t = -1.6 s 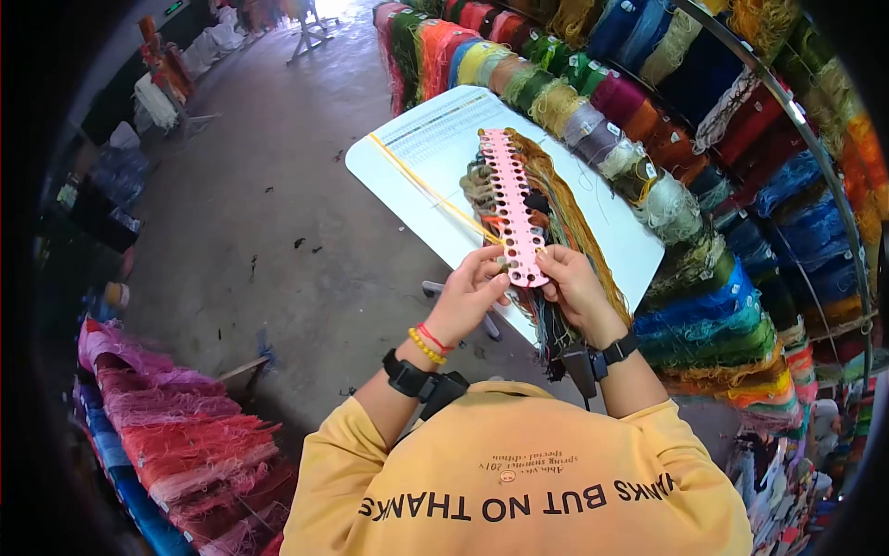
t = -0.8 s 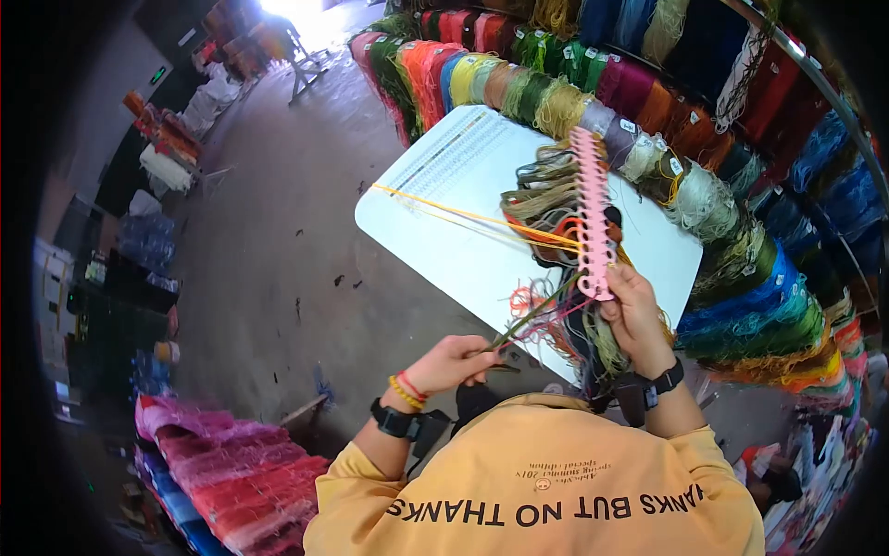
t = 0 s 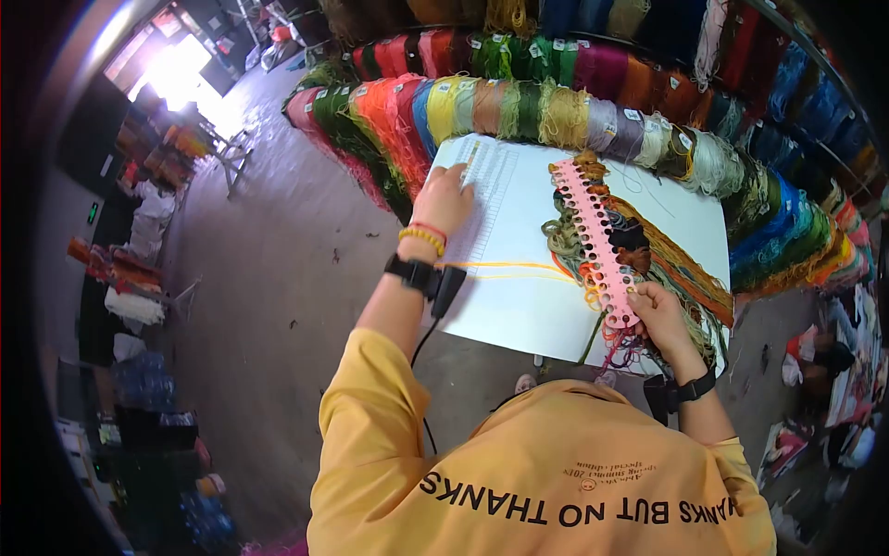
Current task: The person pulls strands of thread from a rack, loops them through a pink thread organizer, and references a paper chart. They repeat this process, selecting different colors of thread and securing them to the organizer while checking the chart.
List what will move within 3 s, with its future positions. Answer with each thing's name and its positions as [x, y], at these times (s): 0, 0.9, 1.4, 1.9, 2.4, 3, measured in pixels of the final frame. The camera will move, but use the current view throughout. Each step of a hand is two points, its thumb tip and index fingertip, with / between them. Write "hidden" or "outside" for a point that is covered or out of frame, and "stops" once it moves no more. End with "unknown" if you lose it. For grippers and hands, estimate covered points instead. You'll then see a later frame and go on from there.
pink thread organizer with threads: [593, 243] [590, 238] [592, 239] [601, 241] [610, 246] [627, 245]
left hand: [469, 187]/[462, 168] [474, 178]/[478, 162] [468, 181]/[480, 166] [494, 189]/[489, 181] [605, 331]/[595, 336] [631, 340]/[609, 343]
right hand: [630, 295]/[630, 299] [631, 293]/[631, 298] [631, 295]/[631, 298] [634, 298]/[631, 299] [734, 311]/[721, 299] [811, 224]/[799, 217]

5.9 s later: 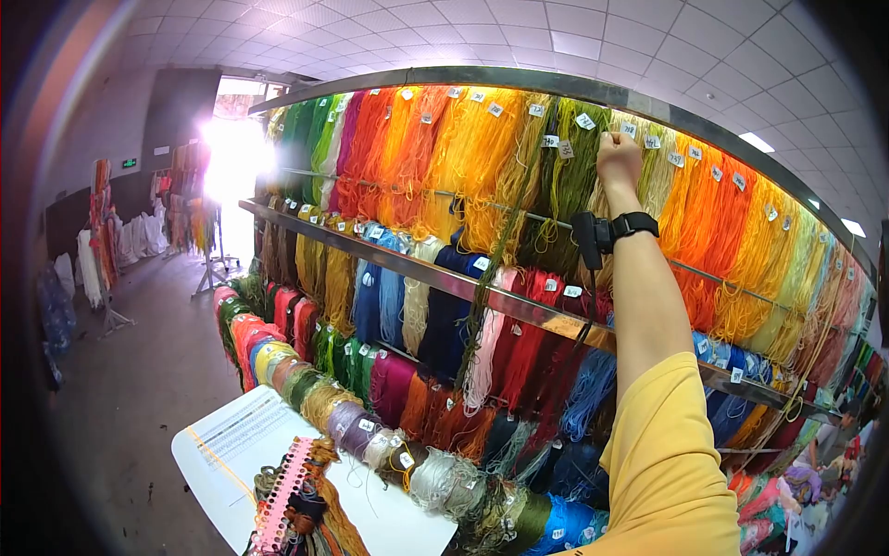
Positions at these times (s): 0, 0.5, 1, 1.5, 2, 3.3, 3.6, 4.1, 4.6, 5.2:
olive green thread strand: hidden hidden [595, 169] [538, 175] hidden hidden hidden outside [317, 535] [303, 541]

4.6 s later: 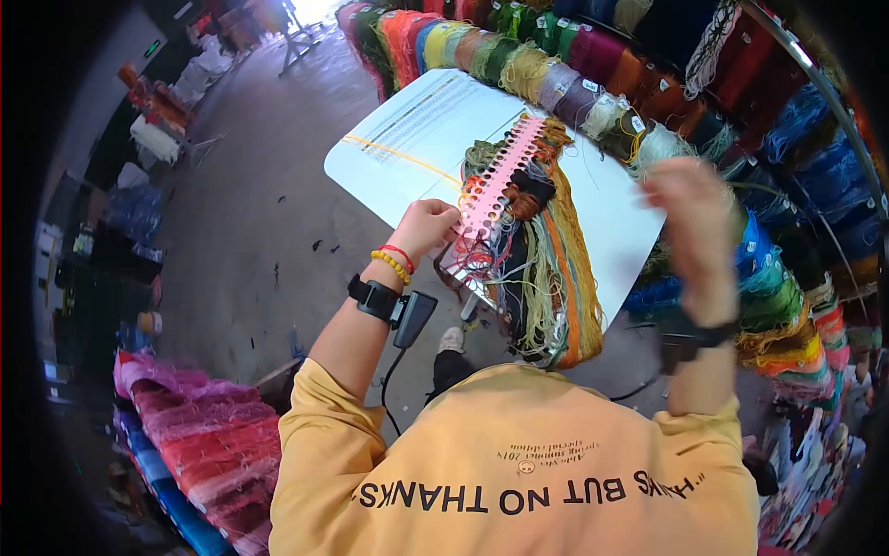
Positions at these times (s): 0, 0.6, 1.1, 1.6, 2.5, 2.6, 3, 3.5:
olive green thread strand: [556, 206] [554, 209] [548, 207] [543, 204] [461, 215] [454, 210] [444, 223] [411, 197]
left hand: [456, 212]/[460, 218] [457, 218]/[465, 217] [446, 223]/[457, 230] [449, 225]/[461, 229] [405, 179]/[423, 186] [414, 189]/[439, 201] [434, 208]/[449, 224] [355, 160]/[342, 178]
right hand: [674, 179]/[666, 177] [485, 221]/[491, 222] [470, 224]/[476, 223] [468, 219]/[476, 219] [478, 225]/[487, 222] [466, 221]/[474, 221] [501, 225]/[505, 235] [503, 212]/[503, 218]

